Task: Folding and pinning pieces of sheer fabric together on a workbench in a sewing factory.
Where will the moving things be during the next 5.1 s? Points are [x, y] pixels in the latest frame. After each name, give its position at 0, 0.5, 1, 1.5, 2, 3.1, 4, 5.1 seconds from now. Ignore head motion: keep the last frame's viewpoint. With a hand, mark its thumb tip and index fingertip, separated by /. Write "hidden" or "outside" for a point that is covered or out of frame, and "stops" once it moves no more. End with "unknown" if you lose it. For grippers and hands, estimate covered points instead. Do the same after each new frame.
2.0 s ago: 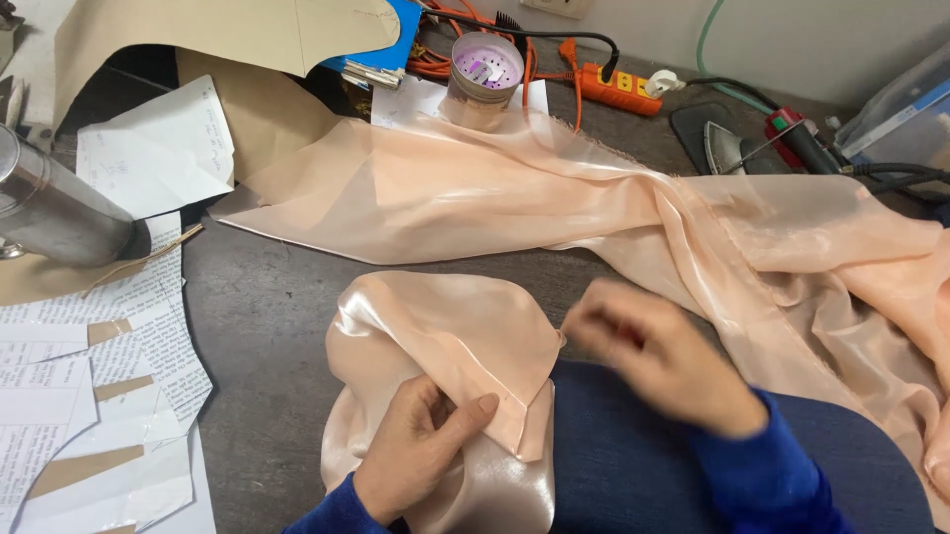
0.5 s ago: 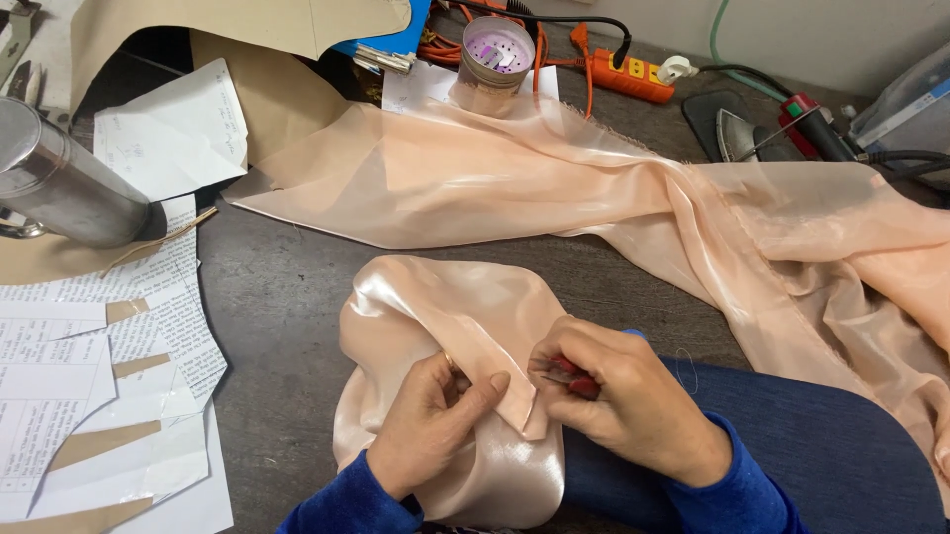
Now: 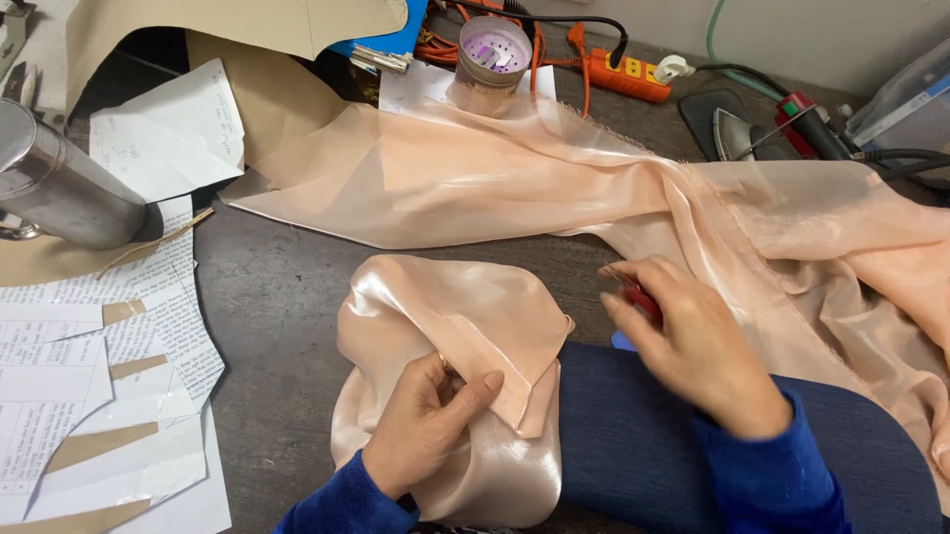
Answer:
small peach sheer fabric piece: [451, 371] [451, 372] [449, 374] [430, 373] [424, 369] [396, 375] [386, 367] [386, 361]
red thread snips: [635, 295] [612, 282] [613, 293] stops
left hand: [498, 374]/[502, 384] [494, 374]/[495, 385] [484, 381]/[485, 394] [426, 455]/[459, 417] [430, 459]/[458, 433] [349, 500]/[333, 517] [404, 446]/[425, 415] [397, 432]/[418, 431]
right hand: [617, 296]/[610, 263] [616, 296]/[612, 283] [516, 460]/[516, 419] [505, 391]/[490, 423] [450, 442]/[455, 461] [498, 309]/[478, 318] [469, 512]/[473, 486] [431, 464]/[436, 464]

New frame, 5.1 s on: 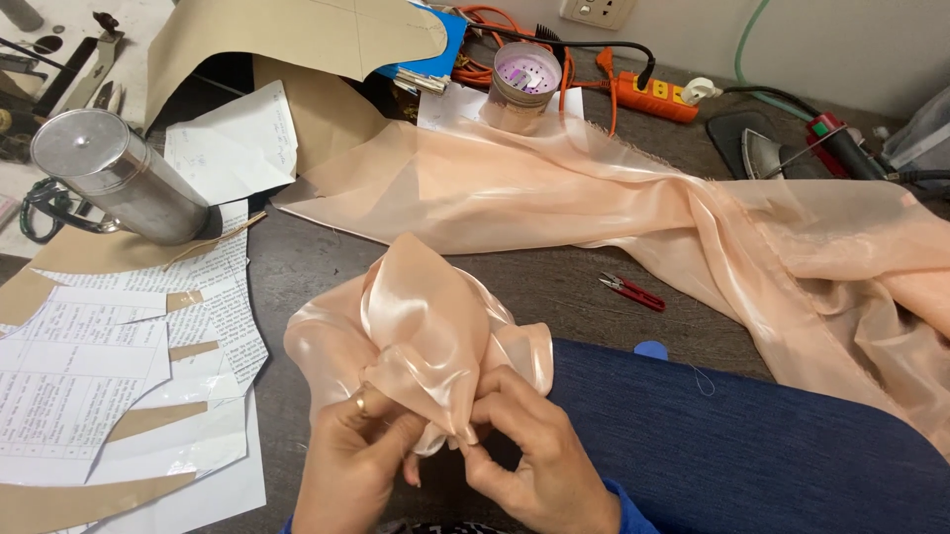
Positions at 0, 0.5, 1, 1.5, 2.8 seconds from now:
small peach sheer fabric piece: [422, 344] [422, 342] [417, 352] [420, 357] [407, 374]
left hand: [428, 412]/[447, 414] [430, 402]/[427, 399] [434, 414]/[427, 451] [436, 427]/[434, 452] unknown
right hand: [460, 434]/[465, 435] [450, 456]/[450, 459] [438, 482]/[437, 468] [445, 415]/[453, 426] [447, 444]/[438, 451]

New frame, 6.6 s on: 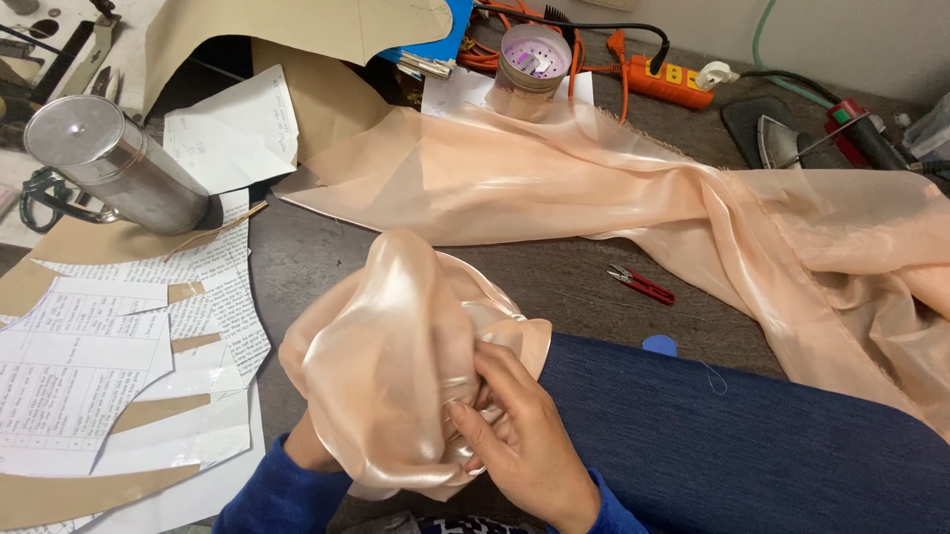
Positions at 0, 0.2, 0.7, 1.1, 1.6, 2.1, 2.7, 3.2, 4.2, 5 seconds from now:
small peach sheer fabric piece: [411, 363] [412, 363] [413, 358] [405, 356] [434, 355] [417, 350] [421, 361] [399, 394] [420, 362] [429, 362]
right hand: [450, 408]/[454, 352] [450, 408]/[449, 362] [437, 426]/[433, 409] [475, 401]/[460, 383] [536, 331]/[543, 335] [500, 376]/[490, 308] [540, 334]/[535, 339] [516, 392]/[505, 389] [543, 402]/[544, 410] [555, 373]/[546, 365]

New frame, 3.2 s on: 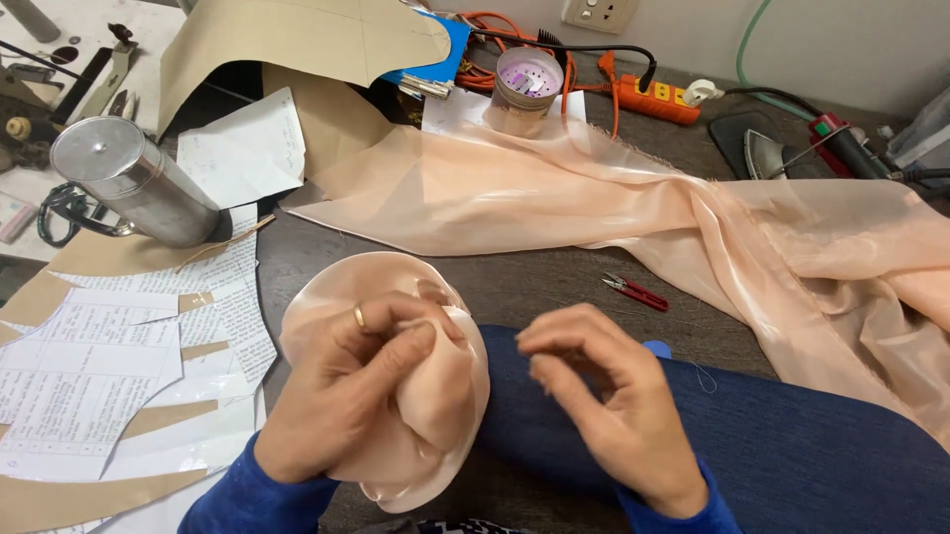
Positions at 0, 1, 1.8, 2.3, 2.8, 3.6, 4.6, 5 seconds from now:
small peach sheer fabric piece: [408, 378] [426, 352] [434, 354] [427, 333] [426, 336] [461, 321] [453, 327] [452, 331]
left hand: [424, 328]/[447, 328] [463, 382]/[466, 361] [444, 345]/[456, 355] [473, 344]/[463, 310] [442, 335]/[438, 305] [454, 367]/[418, 289] [543, 394]/[519, 337] [478, 345]/[490, 347]
right hand: [515, 378]/[505, 376] [540, 385]/[541, 397] [552, 366]/[543, 358] [519, 377]/[500, 342] [505, 378]/[504, 382] [576, 336]/[564, 322] [567, 349]/[573, 374] [558, 351]/[570, 372]

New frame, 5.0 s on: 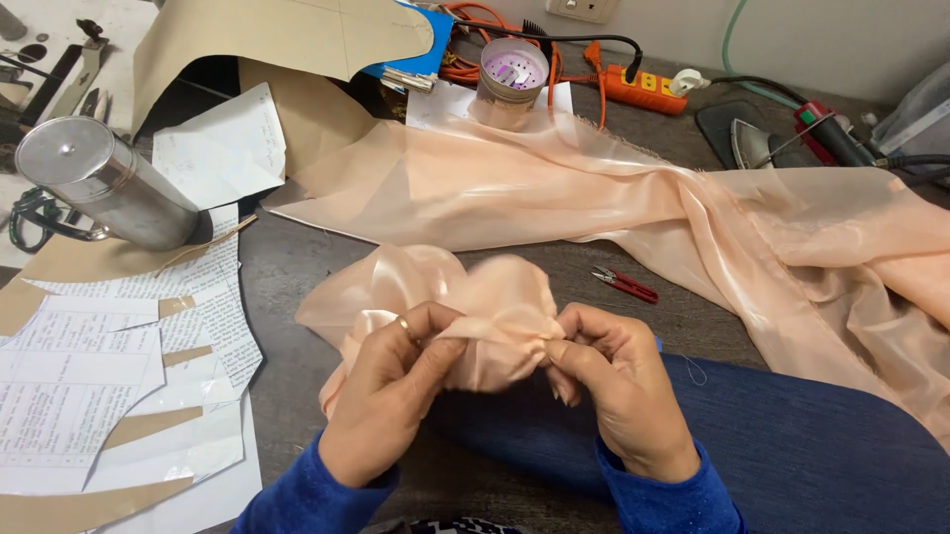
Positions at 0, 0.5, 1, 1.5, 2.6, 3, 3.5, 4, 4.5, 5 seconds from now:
small peach sheer fabric piece: [438, 326] [431, 326] [430, 326] [429, 327] [419, 323] [427, 334] [461, 340] [447, 365] stops
left hand: [465, 340]/[477, 341] [464, 345]/[466, 315] [469, 377]/[487, 342] [459, 366]/[475, 329] [535, 401]/[512, 359] [517, 385]/[512, 394] [505, 400]/[470, 387] [432, 406]/[422, 402] [421, 435]/[434, 429] [448, 427]/[452, 398]
right hand: [546, 343]/[559, 364] [557, 331]/[552, 312] [524, 365]/[510, 353] [536, 376]/[515, 360] [545, 359]/[540, 355] [580, 355]/[567, 383] [594, 404]/[621, 429] [617, 393]/[613, 374] [528, 345]/[517, 323] [567, 330]/[560, 329]

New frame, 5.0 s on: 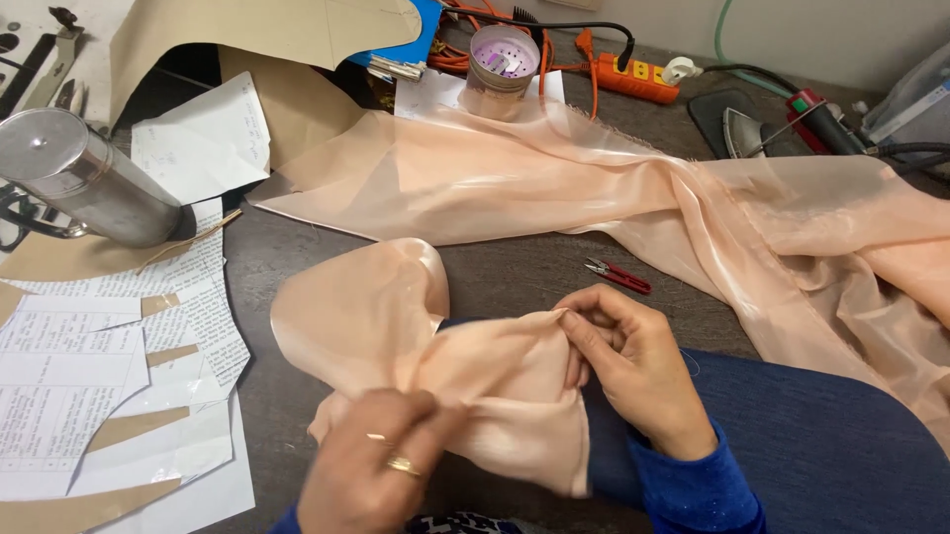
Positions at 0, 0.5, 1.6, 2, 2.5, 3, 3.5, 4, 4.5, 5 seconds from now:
left hand: [442, 424]/[445, 394] [443, 407]/[444, 380] [485, 407]/[481, 380] [466, 377]/[457, 382] [442, 360]/[429, 352] [414, 363]/[408, 391] [418, 360]/[400, 373] [415, 324]/[420, 336] [425, 329]/[435, 333] [444, 317]/[458, 317]
right hand: [561, 323]/[554, 322] [578, 333]/[569, 330] [574, 345]/[563, 340] [573, 345]/[563, 340] [567, 357]/[559, 366] [564, 380]/[571, 383] [572, 371]/[591, 379] [578, 343]/[586, 329] [581, 348]/[578, 325] [526, 332]/[505, 325]

